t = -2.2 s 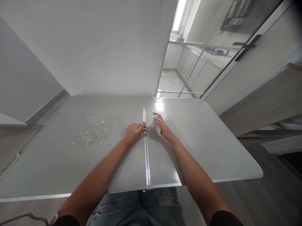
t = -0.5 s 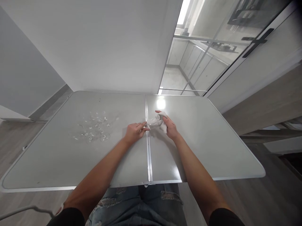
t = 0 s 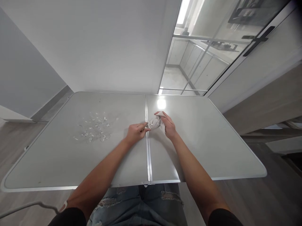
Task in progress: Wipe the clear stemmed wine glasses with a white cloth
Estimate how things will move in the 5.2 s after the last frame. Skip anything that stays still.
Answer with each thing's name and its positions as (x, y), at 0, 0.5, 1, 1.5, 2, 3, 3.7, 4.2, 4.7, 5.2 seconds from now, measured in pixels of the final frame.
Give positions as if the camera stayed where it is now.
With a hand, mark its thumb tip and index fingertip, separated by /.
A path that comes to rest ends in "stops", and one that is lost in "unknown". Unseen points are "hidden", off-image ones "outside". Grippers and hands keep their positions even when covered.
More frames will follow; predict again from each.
white cloth: (159, 120) (157, 120) (157, 122) (158, 121) (157, 120) (149, 117) (149, 119) (154, 119) (156, 123) (151, 118)
left hand: (149, 129)/(148, 125) (149, 128)/(147, 125) (149, 128)/(147, 125) (149, 128)/(147, 125) (148, 128)/(146, 124) (149, 127)/(149, 134) (149, 124)/(147, 130) (148, 123)/(147, 129) (152, 132)/(149, 133) (149, 123)/(148, 130)
right hand: (162, 116)/(156, 115) (160, 116)/(155, 117) (158, 118)/(153, 118) (159, 117)/(155, 119) (158, 118)/(155, 120) (160, 116)/(157, 115) (162, 114)/(152, 114) (158, 117)/(151, 114) (158, 117)/(156, 124) (150, 123)/(150, 110)

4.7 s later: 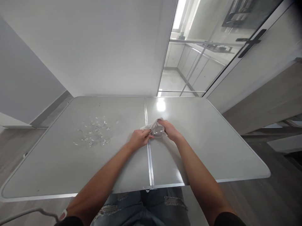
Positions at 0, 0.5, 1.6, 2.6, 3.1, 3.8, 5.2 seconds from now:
clear stemmed wine glass: (156, 131) (148, 123) (149, 124) (149, 122) (145, 120) (141, 123) (137, 123)
white cloth: (156, 126) (151, 121) (154, 124) (152, 124) (147, 125) (150, 133) (145, 132)
left hand: (152, 135)/(149, 136) (149, 126)/(148, 133) (150, 128)/(148, 135) (148, 128)/(148, 134) (143, 129)/(145, 131) (143, 124)/(143, 117) (137, 122)/(135, 115)
right hand: (158, 120)/(156, 127) (150, 126)/(150, 113) (156, 122)/(153, 114) (157, 120)/(148, 120) (146, 125)/(145, 126) (148, 130)/(148, 132) (146, 131)/(147, 132)

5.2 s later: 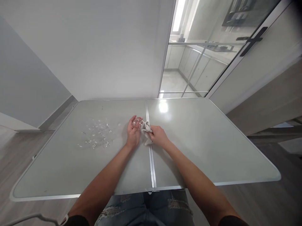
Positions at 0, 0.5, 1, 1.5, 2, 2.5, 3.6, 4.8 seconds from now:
white cloth: (147, 132) (150, 136) (150, 135) (147, 134) (147, 129) (149, 129) (154, 131) (152, 125)
left hand: (138, 123)/(136, 116) (139, 123)/(142, 116) (139, 123)/(141, 118) (139, 122)/(138, 117) (140, 123)/(139, 117) (140, 123)/(139, 117) (140, 124)/(140, 117) (148, 127)/(147, 125)
right hand: (147, 132)/(148, 133) (147, 129)/(149, 133) (147, 131)/(149, 134) (147, 131)/(148, 133) (149, 132)/(149, 132) (148, 132)/(150, 132) (155, 121)/(155, 122) (157, 120)/(155, 120)

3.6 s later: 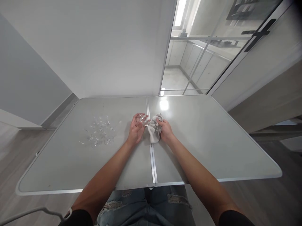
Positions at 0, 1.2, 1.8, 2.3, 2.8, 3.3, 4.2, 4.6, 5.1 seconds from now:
clear stemmed wine glass: (143, 120) (140, 126) (136, 126) (137, 127) (137, 127) (136, 126) (138, 127) stops
white cloth: (155, 129) (153, 122) (151, 125) (152, 123) (150, 124) (150, 132) (155, 122) stops
left hand: (141, 122)/(140, 115) (149, 125)/(147, 123) (146, 123)/(144, 122) (148, 124)/(146, 123) stops

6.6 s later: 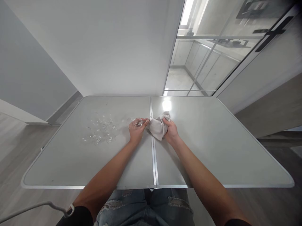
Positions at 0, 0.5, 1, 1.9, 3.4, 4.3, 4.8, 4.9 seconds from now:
clear stemmed wine glass: (137, 122) (136, 116) (144, 119) (163, 118) (172, 114) stops
clear stemmed wine glass: hidden hidden hidden hidden (109, 135) (114, 134) (136, 120) (136, 120)
white cloth: (159, 127) (161, 135) (159, 134) (169, 128) (177, 132) (153, 143) (155, 131) (154, 132)
left hand: (148, 121)/(144, 122) (145, 119)/(144, 120) (151, 123)/(150, 121) (154, 124)/(153, 119) (122, 149)/(120, 150) (121, 135)/(119, 136) (147, 128)/(139, 129) (147, 127)/(138, 129)
right hand: (163, 117)/(163, 118) (159, 122)/(160, 131) (152, 129)/(152, 123) (168, 119)/(167, 120) (170, 126)/(176, 123) (154, 132)/(151, 125) (162, 119)/(159, 118) (163, 117)/(155, 120)

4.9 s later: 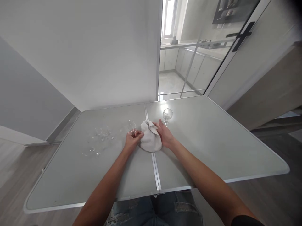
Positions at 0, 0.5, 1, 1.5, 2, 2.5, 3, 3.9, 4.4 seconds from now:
clear stemmed wine glass: (132, 129) (142, 131) (145, 134) stops
white cloth: (151, 137) (159, 121) (151, 131) (149, 130) (150, 130) (150, 130) stops
left hand: (144, 134)/(135, 137) (143, 136)/(139, 129) (147, 141)/(143, 131) (146, 138)/(141, 130) (147, 139)/(142, 130) stops
right hand: (157, 122)/(150, 126) (157, 127)/(158, 123) (151, 131)/(149, 125) (148, 134)/(146, 127) (148, 132)/(147, 127) (149, 131)/(148, 125) (152, 128)/(150, 122) (153, 129)/(150, 126) (152, 128)/(149, 126)

